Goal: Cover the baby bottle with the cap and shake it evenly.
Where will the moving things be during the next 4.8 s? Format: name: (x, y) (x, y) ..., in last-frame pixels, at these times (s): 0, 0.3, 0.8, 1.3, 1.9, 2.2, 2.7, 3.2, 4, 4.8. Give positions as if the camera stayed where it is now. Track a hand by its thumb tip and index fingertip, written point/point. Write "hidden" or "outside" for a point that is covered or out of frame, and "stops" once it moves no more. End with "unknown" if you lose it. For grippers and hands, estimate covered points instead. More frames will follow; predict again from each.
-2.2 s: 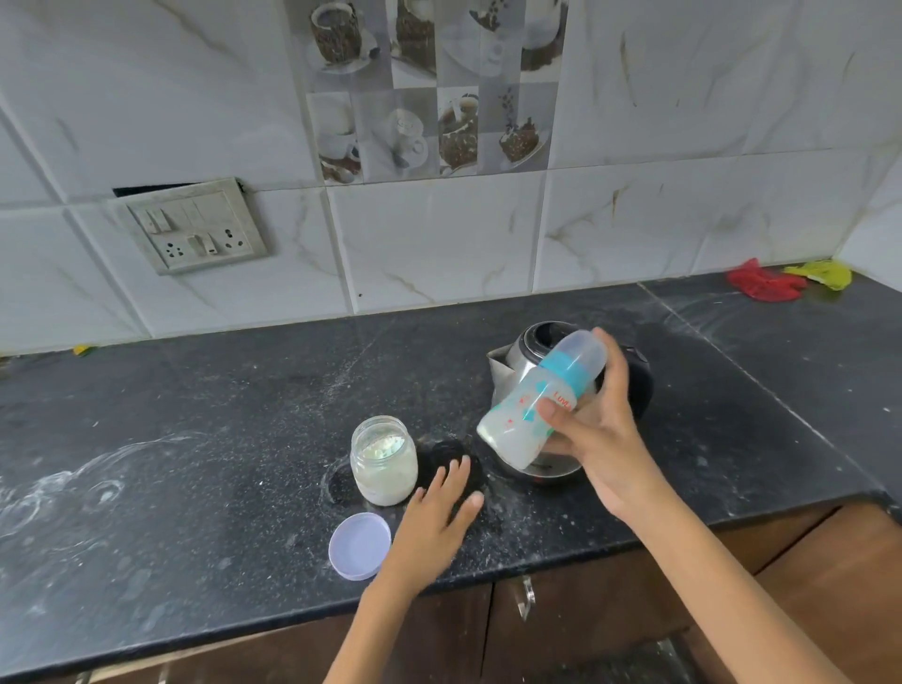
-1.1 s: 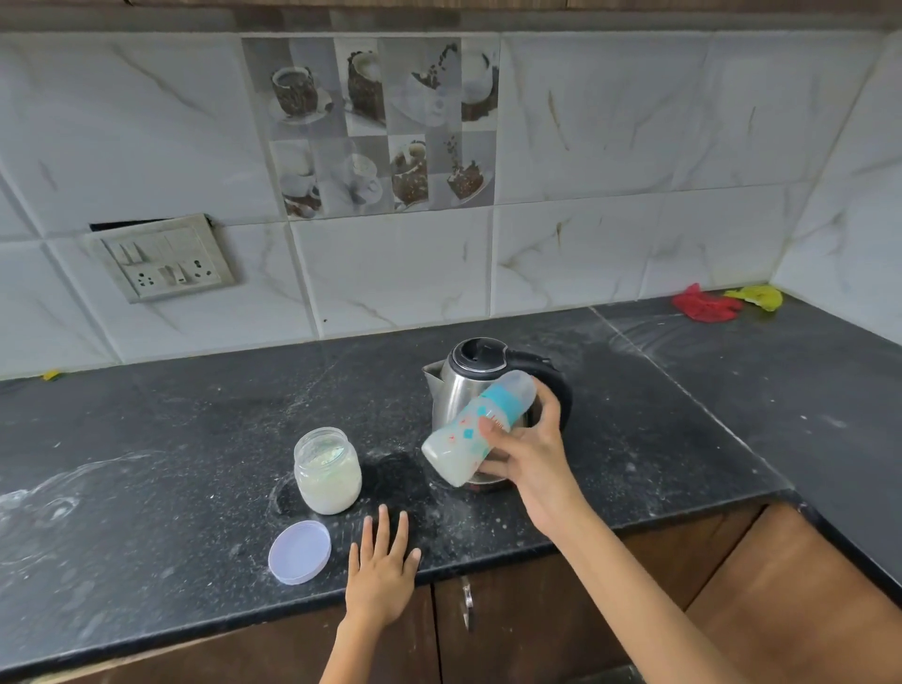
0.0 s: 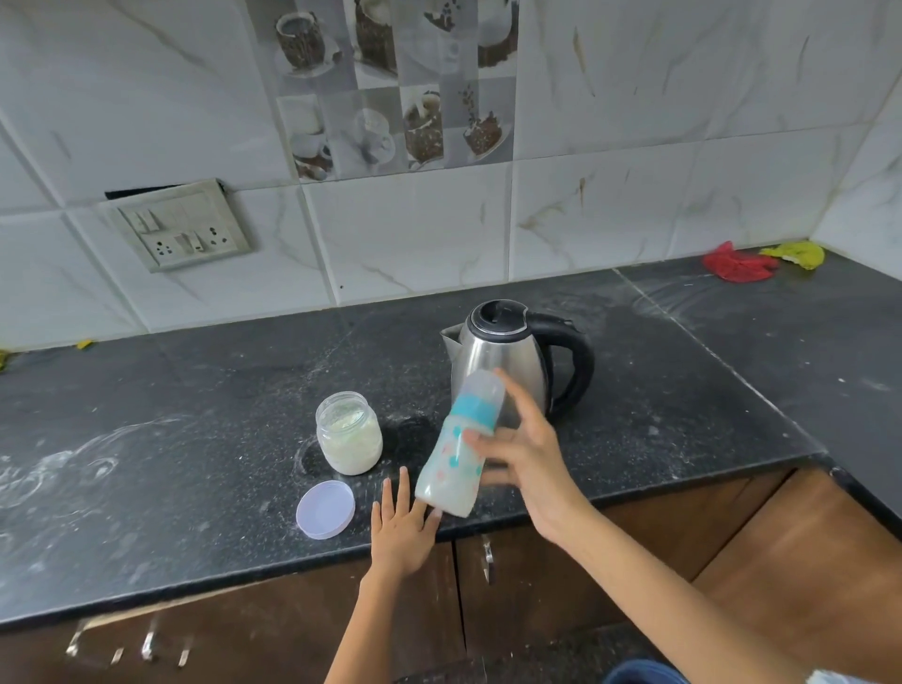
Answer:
baby bottle with blue collar: (461, 444) (465, 436) (488, 407) (505, 420) (479, 430) (501, 432) (451, 443) (477, 409) (499, 395) (464, 441)
right hand: (476, 420)/(506, 361) (469, 426)/(501, 364) (485, 411)/(516, 360) (532, 398)/(477, 379) (482, 419)/(470, 408) (493, 415)/(482, 401) (442, 459)/(483, 370) (453, 432)/(503, 367) (474, 408)/(528, 361) (461, 439)/(502, 367)

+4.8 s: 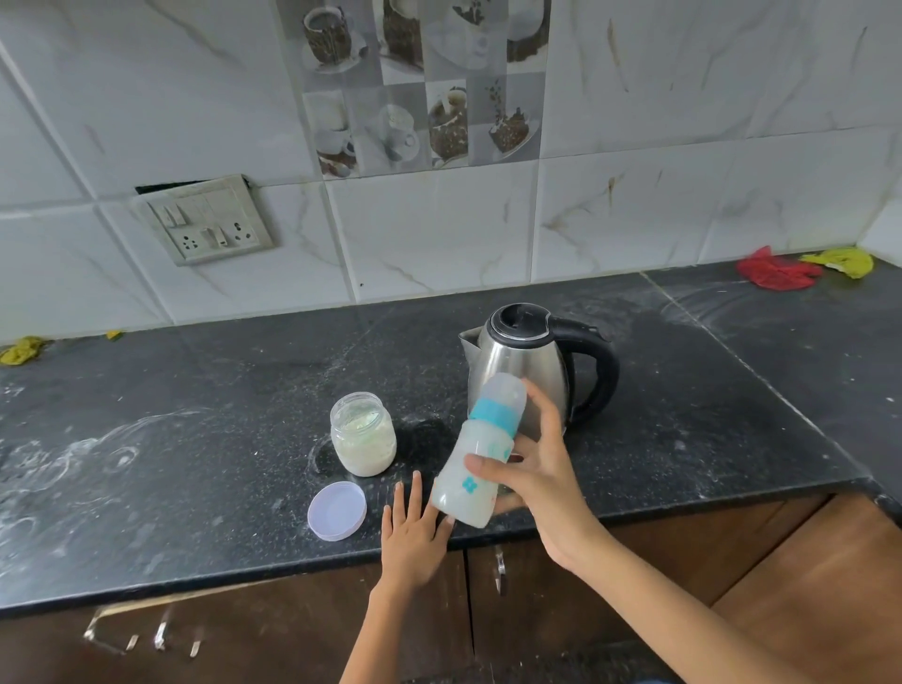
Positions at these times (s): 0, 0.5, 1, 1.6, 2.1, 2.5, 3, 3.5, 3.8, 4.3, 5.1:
baby bottle with blue collar: (479, 451) (496, 429) (486, 443) (485, 450) (485, 448) (507, 457) (480, 454) (519, 405) (518, 404) (493, 447) (491, 435)
right hand: (477, 449)/(522, 375) (489, 437)/(532, 378) (491, 432)/(523, 385) (489, 434)/(518, 386) (480, 444)/(510, 396) (506, 438)/(500, 427) (478, 463)/(515, 378) (511, 410)/(542, 365) (498, 417)/(532, 372) (492, 440)/(516, 389) (491, 429)/(492, 417)

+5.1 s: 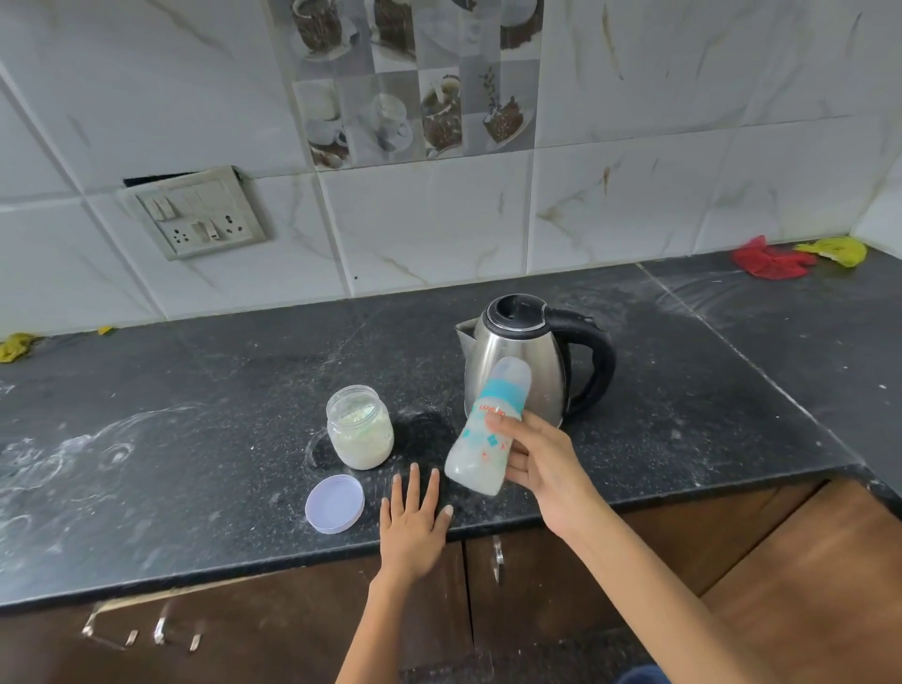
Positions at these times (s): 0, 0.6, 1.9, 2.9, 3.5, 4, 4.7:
baby bottle with blue collar: (488, 426) (509, 417) (470, 452) (486, 416) (482, 420) (460, 466) (452, 471)
right hand: (488, 420)/(488, 408) (522, 397)/(500, 393) (464, 448)/(516, 379) (473, 424)/(520, 376) (474, 423)/(519, 377) (455, 467)/(496, 397) (445, 483)/(473, 420)

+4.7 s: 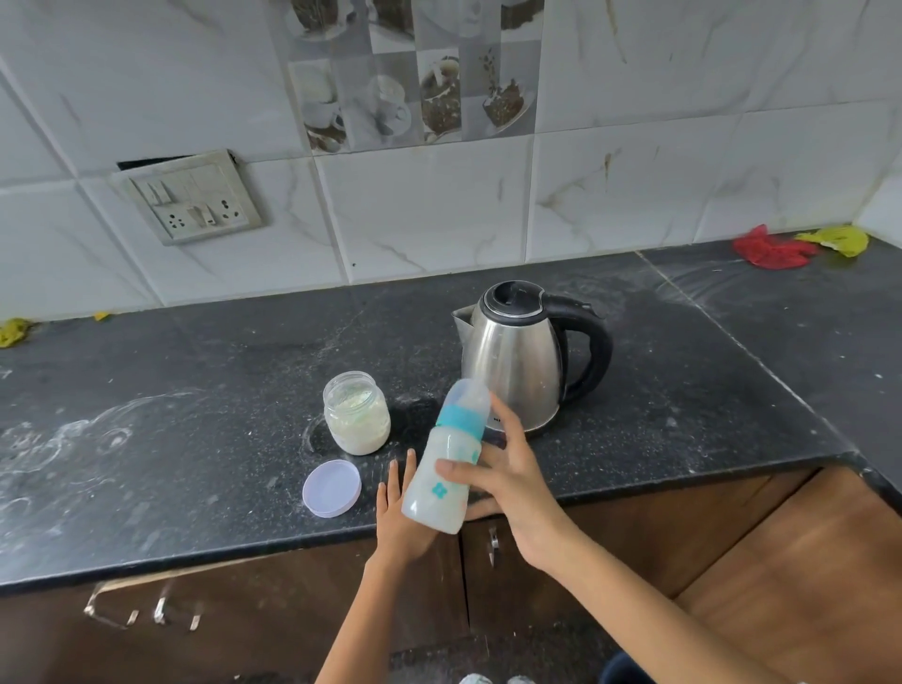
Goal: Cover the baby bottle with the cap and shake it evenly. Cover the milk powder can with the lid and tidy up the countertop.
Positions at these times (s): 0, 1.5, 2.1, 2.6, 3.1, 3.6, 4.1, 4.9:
baby bottle with blue collar: (447, 456) (454, 455) (468, 430) (496, 408) (482, 436) (468, 439) stops
round lavender lid: (331, 488) (331, 488) (331, 488) (331, 488) (331, 488) (331, 488) (335, 485) (351, 376)
left hand: (444, 501)/(412, 455) (437, 496)/(409, 467) (440, 488)/(424, 453) (441, 484)/(425, 449) (441, 484)/(426, 449) (442, 490)/(426, 449) (362, 497)/(322, 452) (365, 420)/(316, 380)
right hand: (440, 467)/(469, 406) (443, 461)/(484, 384) (465, 430)/(505, 364) (481, 411)/(526, 364) (461, 463)/(496, 402) (467, 482)/(492, 448) (379, 478)/(385, 464) (330, 397)/(351, 364)

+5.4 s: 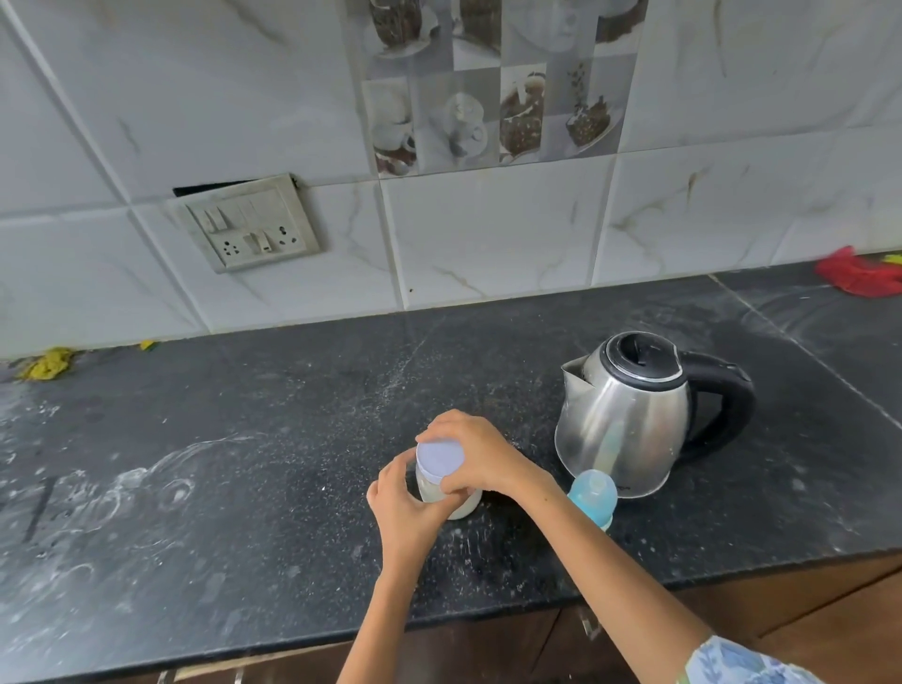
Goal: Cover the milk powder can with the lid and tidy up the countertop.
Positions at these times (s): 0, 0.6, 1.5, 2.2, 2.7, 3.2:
baby bottle with blue collar: (589, 511) (589, 511) (589, 511) (586, 514) (529, 468) (524, 454)
left hand: (471, 485)/(431, 452) (469, 481)/(427, 449) (454, 484)/(426, 451) (471, 470)/(424, 432) (469, 469)/(443, 456) (471, 473)/(446, 459)
right hand: (439, 483)/(424, 434) (446, 451)/(461, 444) (413, 462)/(433, 419) (586, 522)/(562, 477) (535, 463)/(513, 421) (541, 447)/(506, 408)

